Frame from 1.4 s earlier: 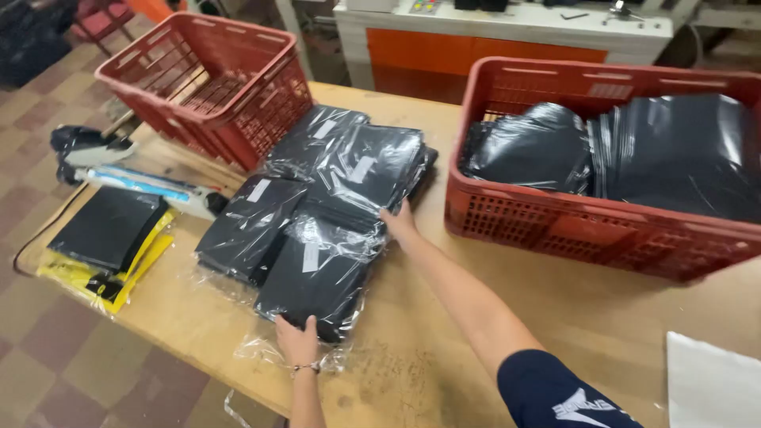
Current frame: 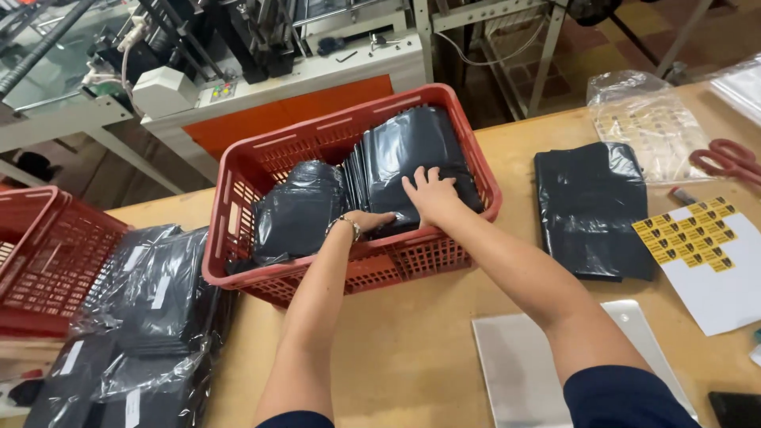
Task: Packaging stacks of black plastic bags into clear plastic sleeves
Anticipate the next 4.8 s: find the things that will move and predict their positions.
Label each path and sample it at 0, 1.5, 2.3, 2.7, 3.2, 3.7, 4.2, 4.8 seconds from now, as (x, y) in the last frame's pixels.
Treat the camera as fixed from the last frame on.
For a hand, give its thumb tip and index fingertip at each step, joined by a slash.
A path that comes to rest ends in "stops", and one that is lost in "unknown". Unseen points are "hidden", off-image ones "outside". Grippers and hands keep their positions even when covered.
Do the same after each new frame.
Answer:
thick stack of black plastic bags: (414, 164) (313, 394) (316, 395) (318, 397) stops
left hand: (406, 221)/(375, 228) outside outside outside outside outside outside outside
right hand: (426, 233)/(407, 179) (328, 359)/(338, 345) outside outside outside outside/(394, 418) outside/(389, 427) outside/(392, 419)

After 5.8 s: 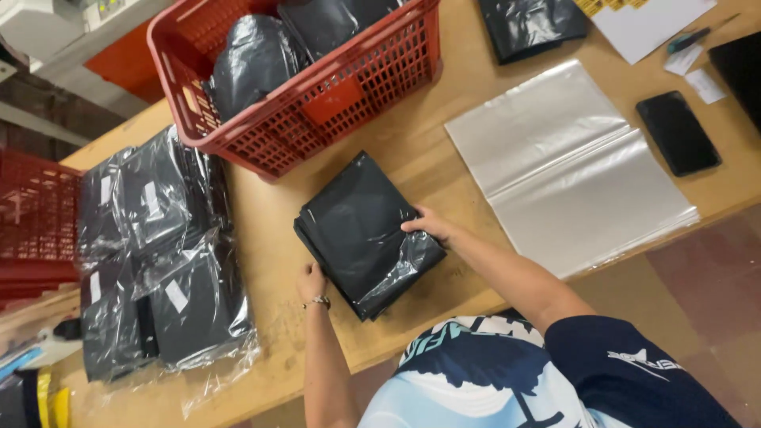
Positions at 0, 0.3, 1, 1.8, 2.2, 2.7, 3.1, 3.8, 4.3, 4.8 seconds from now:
thick stack of black plastic bags: (369, 234) (383, 229) (421, 233) (409, 244) (426, 226) stops
clear plastic sleeve: (568, 169) (568, 169) (568, 169) (543, 169) (562, 152) (510, 56) (412, 175) (408, 192) (407, 191) (414, 200)
left hand: (318, 262)/(319, 263) (329, 244)/(330, 247) (278, 314)/(248, 307) (400, 289)/(380, 294) (497, 227)/(475, 211) (481, 184)/(483, 182) (396, 229)/(401, 238) (432, 254)/(420, 255) (443, 254)/(425, 248) (406, 253)/(408, 251)
right hand: (395, 231)/(398, 211) (407, 229)/(412, 211) (464, 225)/(475, 223) (565, 67)/(567, 69) (564, 66)/(561, 57) outside (463, 256)/(455, 228) (446, 242)/(449, 242) (433, 238)/(444, 237) (476, 203)/(474, 200)

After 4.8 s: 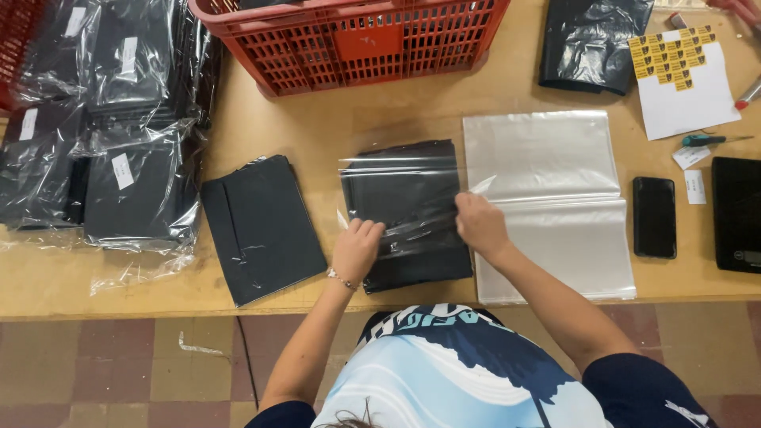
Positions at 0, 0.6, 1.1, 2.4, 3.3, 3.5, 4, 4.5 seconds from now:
thick stack of black plastic bags: (407, 214) (407, 214) (407, 214) (411, 225) (409, 230) (409, 230) (409, 230) (403, 233)
clear plastic sleeve: (407, 184) (407, 178) (385, 106) (385, 121) (393, 136) (393, 133) (397, 157) (397, 198)
left hand: (378, 231)/(381, 230) (334, 205)/(329, 207) (318, 153)/(319, 148) (346, 190)/(346, 196) (364, 189)/(354, 198) (371, 179)/(357, 190) (349, 212)/(347, 214) (349, 286)/(350, 255)
right hand: (461, 212)/(461, 209) (490, 158)/(503, 155) (453, 115)/(453, 116) (445, 169)/(438, 169) (445, 158)/(462, 171) (449, 158)/(462, 165) (463, 183)/(465, 175) (463, 244)/(461, 242)

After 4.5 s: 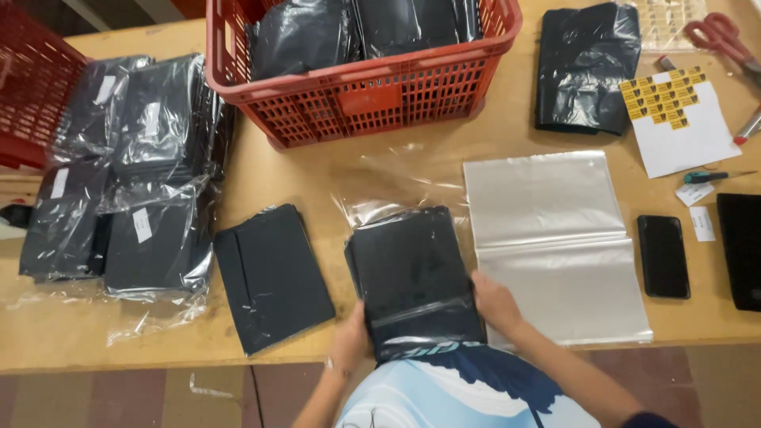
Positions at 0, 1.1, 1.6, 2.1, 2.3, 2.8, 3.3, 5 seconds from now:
thick stack of black plastic bags: (414, 281) (400, 206) (391, 213) (391, 213) (391, 213) (391, 213) (391, 213) (124, 239)
clear plastic sleeve: (407, 244) (413, 213) (395, 220) (382, 225) (398, 219) (406, 217) (401, 225) (128, 259)
small white paper label: (702, 224) (702, 224) (696, 229) (692, 234) (681, 208) (438, 284) (408, 206) (125, 222)
right hand: (474, 289)/(473, 287) (483, 200)/(483, 197) (682, 209)/(686, 213) (676, 225)/(693, 216) (671, 209)/(686, 199) (433, 303)/(414, 276) (428, 237)/(438, 204) (196, 270)/(175, 237)

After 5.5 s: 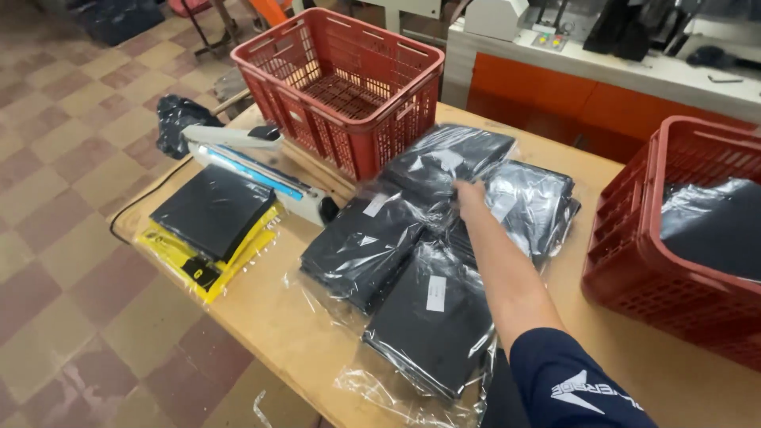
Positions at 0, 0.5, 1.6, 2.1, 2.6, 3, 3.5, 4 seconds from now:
thin stack of black plastic bags: (502, 392) (502, 392) outside outside outside outside outside outside
right hand: (446, 180)/(470, 178) (473, 291)/(466, 277) outside outside outside outside outside outside

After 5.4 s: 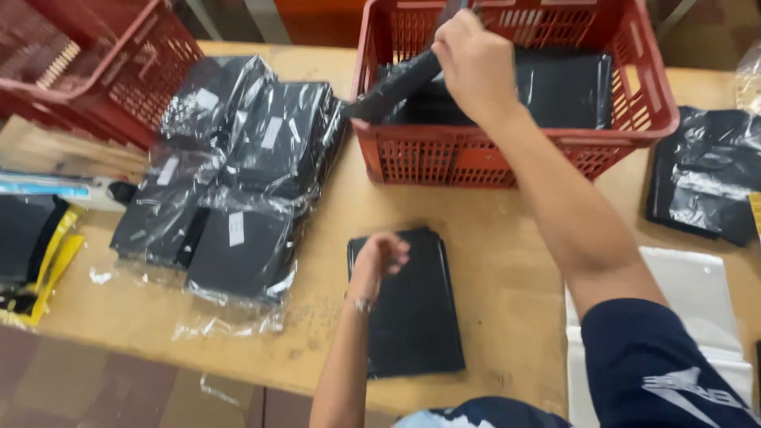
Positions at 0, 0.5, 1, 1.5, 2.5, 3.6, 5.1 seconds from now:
thin stack of black plastic bags: (407, 307) (407, 307) (401, 308) (405, 312) (449, 261) (449, 261) hidden
small bunch of black plastic bags: (405, 302) (405, 302) (400, 303) (404, 308) (447, 260) (447, 260) hidden
small bunch of black plastic bags: (407, 74) (395, 287) (399, 297) (403, 304) (446, 260) (446, 260) hidden
bent stack of black plastic bags: (428, 95) (428, 95) (428, 95) (428, 95) (445, 92) (451, 85) (393, 305)
left hand: (366, 238)/(396, 241) (369, 302)/(364, 291) (363, 325)/(346, 321) (363, 353)/(353, 356) (422, 119)/(396, 119) (430, 110)/(423, 99) (350, 359)/(336, 339)
right hand: (435, 46)/(441, 53) (461, 327)/(472, 322) (452, 351)/(463, 347) (453, 359)/(466, 350) (453, 131)/(472, 132) (455, 130)/(447, 109) (443, 303)/(440, 277)

